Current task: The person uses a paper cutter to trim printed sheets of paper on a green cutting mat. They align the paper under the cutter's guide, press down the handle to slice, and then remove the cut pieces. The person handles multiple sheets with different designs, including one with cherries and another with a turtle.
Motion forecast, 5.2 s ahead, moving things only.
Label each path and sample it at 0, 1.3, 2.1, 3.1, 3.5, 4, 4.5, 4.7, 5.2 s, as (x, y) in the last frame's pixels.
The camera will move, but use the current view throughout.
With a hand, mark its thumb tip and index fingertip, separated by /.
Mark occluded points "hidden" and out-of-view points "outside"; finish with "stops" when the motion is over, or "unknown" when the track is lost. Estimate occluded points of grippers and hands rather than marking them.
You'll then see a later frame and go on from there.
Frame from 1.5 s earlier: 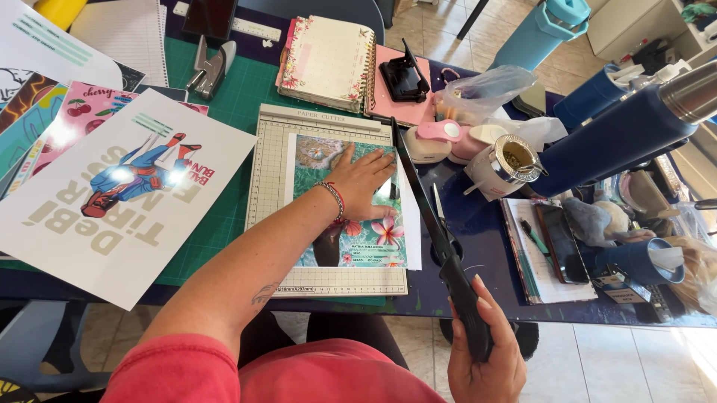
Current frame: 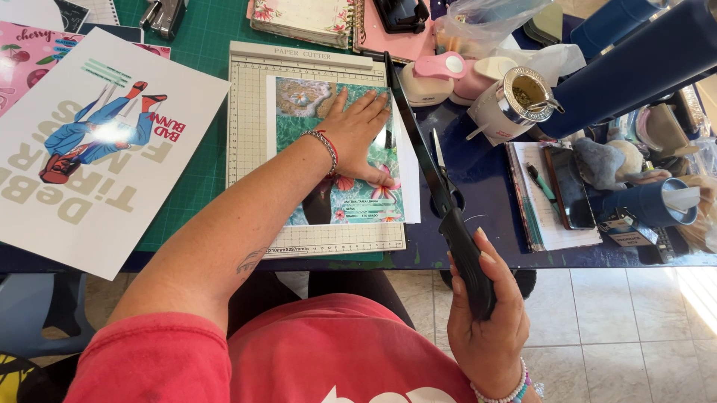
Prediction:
turtle and flower print: (337, 151) (337, 152) (343, 147) (316, 169) (295, 187) (300, 200) (321, 172) (329, 163) (337, 147)
paper cutter blade arm with black handle: (441, 193) (417, 199) (414, 177) (447, 188) (476, 184) (454, 185) (446, 184) (444, 181) (442, 180)
left hand: (393, 188)/(391, 108) (393, 193)/(390, 107) (394, 190)/(392, 105) (386, 176)/(361, 111) (327, 224)/(331, 176) (363, 211)/(361, 160) (381, 173)/(383, 118) (392, 162)/(386, 102) (398, 146)/(388, 88)
right hand: (458, 281)/(482, 260) (426, 302)/(448, 283) (419, 273)/(430, 235) (441, 284)/(461, 245) (462, 259)/(486, 226) (468, 261)/(494, 229) (461, 259)/(484, 234) (458, 257)/(481, 233) (456, 254)/(480, 234)

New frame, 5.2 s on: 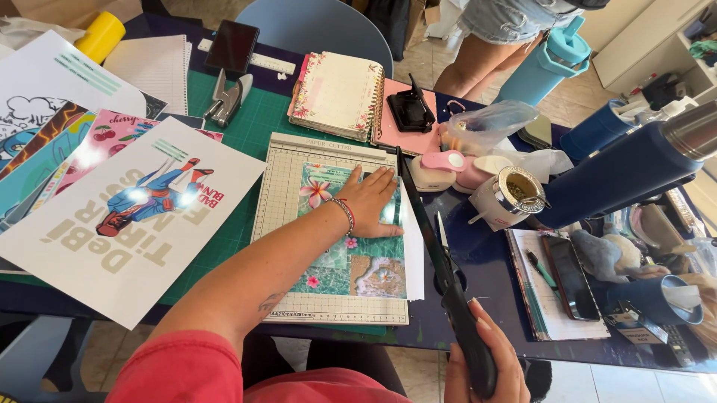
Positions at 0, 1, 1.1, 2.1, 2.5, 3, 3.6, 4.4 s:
turtle and flower print: (350, 228) (349, 228) (348, 223) (350, 226) (351, 228) (351, 229) (354, 225) outside
paper cutter blade arm with black handle: (441, 269) (440, 268) (439, 263) (436, 267) (417, 276) (413, 262) (412, 283) (403, 307)
left hand: (405, 232)/(398, 180) (399, 258)/(397, 192) (396, 267)/(396, 195) (399, 273)/(398, 196) (398, 274)/(399, 197) (401, 274)/(400, 197) (399, 278)/(391, 215) outside
right hand: (455, 342)/(477, 323) (454, 345)/(478, 326) (454, 347)/(478, 326) (450, 356)/(469, 334) outside/(435, 356) (415, 369)/(427, 330) (398, 377)/(429, 332) (243, 305)/(239, 272)

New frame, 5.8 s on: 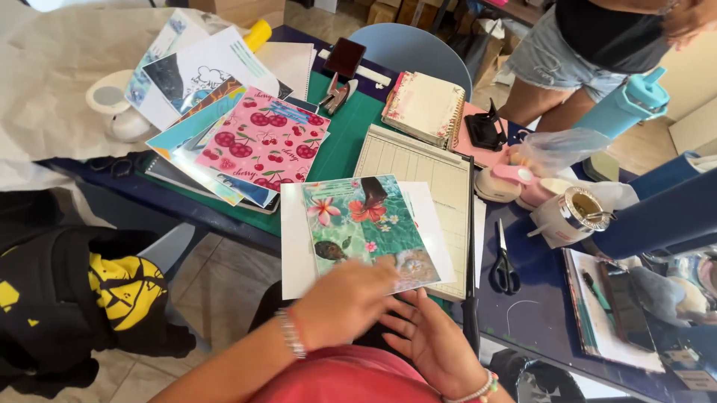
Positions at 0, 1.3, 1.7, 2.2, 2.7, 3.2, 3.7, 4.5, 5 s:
turtle and flower print: (367, 233) (371, 209) (381, 198) (389, 216) (388, 216) (399, 212) (413, 191) (425, 182) (420, 179)
white Bad Bunny printed sheet: (364, 237) (372, 211) (386, 194) (396, 212) (395, 212) (407, 207) (418, 183) (429, 178) (424, 175)
left hand: (385, 297)/(393, 274) (319, 223)/(302, 195) (315, 220)/(307, 196) (320, 234)/(316, 216) (324, 235)/(318, 215) (330, 232)/(318, 209) (320, 204)/(339, 193) (363, 225)/(377, 211) (356, 222)/(367, 226)
right hand: (421, 290)/(397, 290) (429, 201)/(458, 177) (454, 209)/(463, 201) (458, 229)/(472, 217) (456, 234)/(471, 220) (459, 233)/(475, 215) (477, 223)/(488, 202) (480, 235)/(490, 218) (475, 235)/(486, 216)

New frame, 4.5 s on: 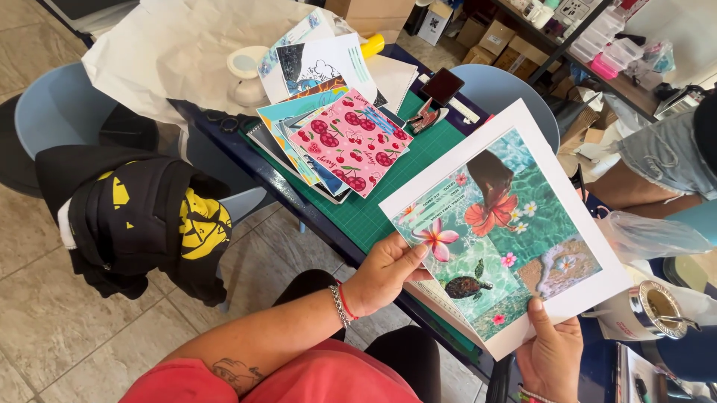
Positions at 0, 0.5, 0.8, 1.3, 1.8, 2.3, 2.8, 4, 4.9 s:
turtle and flower print: (495, 229) (491, 224) (479, 222) (475, 218) (471, 218) (470, 219) (477, 217) (440, 230) (443, 259)
white Bad Bunny printed sheet: (504, 226) (500, 223) (488, 217) (485, 214) (479, 213) (477, 213) (488, 212) (429, 236) (444, 261)
paper cutter blade arm with black handle: (501, 369) (501, 369) (501, 369) (501, 369) (501, 369) (501, 369) (501, 369) (557, 330) (603, 305)
left hand: (426, 249)/(442, 241) (419, 244)/(427, 251) (407, 241)/(416, 232) (397, 240)/(404, 232) (388, 240)/(395, 233) (385, 240)/(392, 233) (421, 237)/(421, 217) (474, 199)/(471, 206) (484, 245)/(486, 242)
right hand: (534, 301)/(548, 287) (530, 299)/(546, 284) (526, 284)/(546, 286) (525, 284)/(546, 291) (517, 283)/(541, 288) (514, 284)/(540, 289) (513, 290)/(537, 296) outside/(539, 390) outside

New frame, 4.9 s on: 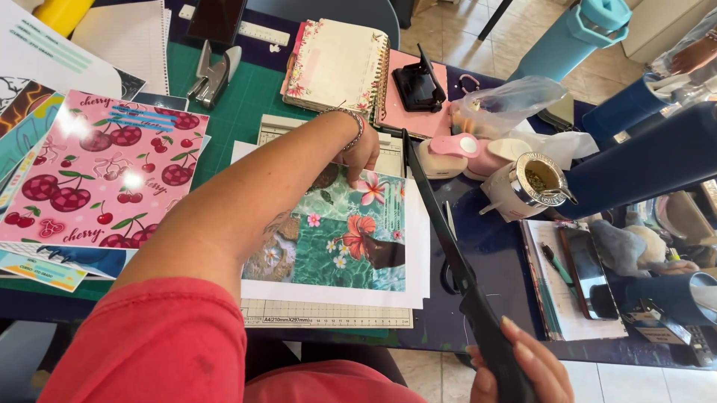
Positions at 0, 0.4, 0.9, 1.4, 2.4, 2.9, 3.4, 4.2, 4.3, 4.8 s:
turtle and flower print: (323, 227) (327, 225) (328, 223) (328, 222) (330, 216) (330, 215) (323, 222) (326, 212) stops
white Bad Bunny printed sheet: (325, 228) (326, 223) (324, 221) (323, 220) (325, 215) (325, 215) (317, 230) (317, 221) (318, 216) (319, 214)
paper cutter blade arm with black handle: (457, 266) (442, 264) (431, 265) (428, 263) (425, 264) (425, 262) (437, 285) (431, 266) (424, 271) (420, 265)
left hand: (355, 189)/(358, 181) (356, 187)/(359, 180) (355, 185)/(360, 173) (354, 186)/(360, 172) (354, 177)/(346, 154) (351, 179)/(345, 153) (351, 186)/(362, 167) (386, 244)/(370, 206) (389, 249)/(375, 200) (397, 258)/(386, 194)
right hand: (487, 370)/(523, 348) (458, 373)/(481, 366) (444, 374)/(462, 371) (439, 375)/(458, 371) (404, 340)/(427, 305) (388, 339)/(407, 296) (386, 337)/(409, 299) (386, 322)/(404, 291) stops

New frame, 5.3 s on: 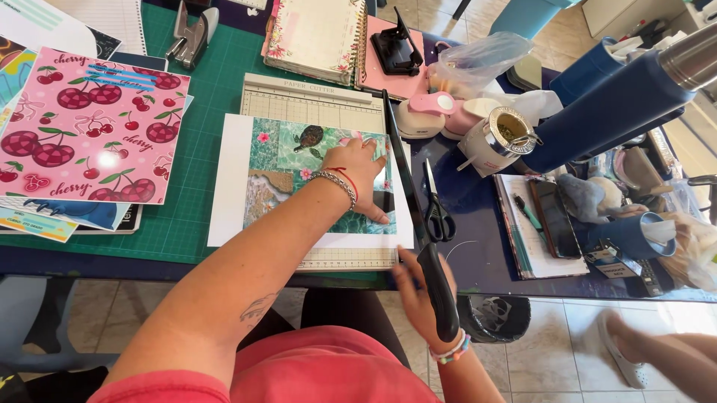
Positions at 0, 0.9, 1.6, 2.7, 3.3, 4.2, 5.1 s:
left hand: (389, 224)/(386, 154) (391, 220)/(383, 158) (391, 224)/(387, 154) (392, 223)/(387, 154) (396, 211)/(385, 155) (265, 166)/(235, 123) (266, 167)/(248, 136)
right hand: (397, 267)/(402, 246) (408, 225)/(410, 214) (413, 263)/(439, 238) stops

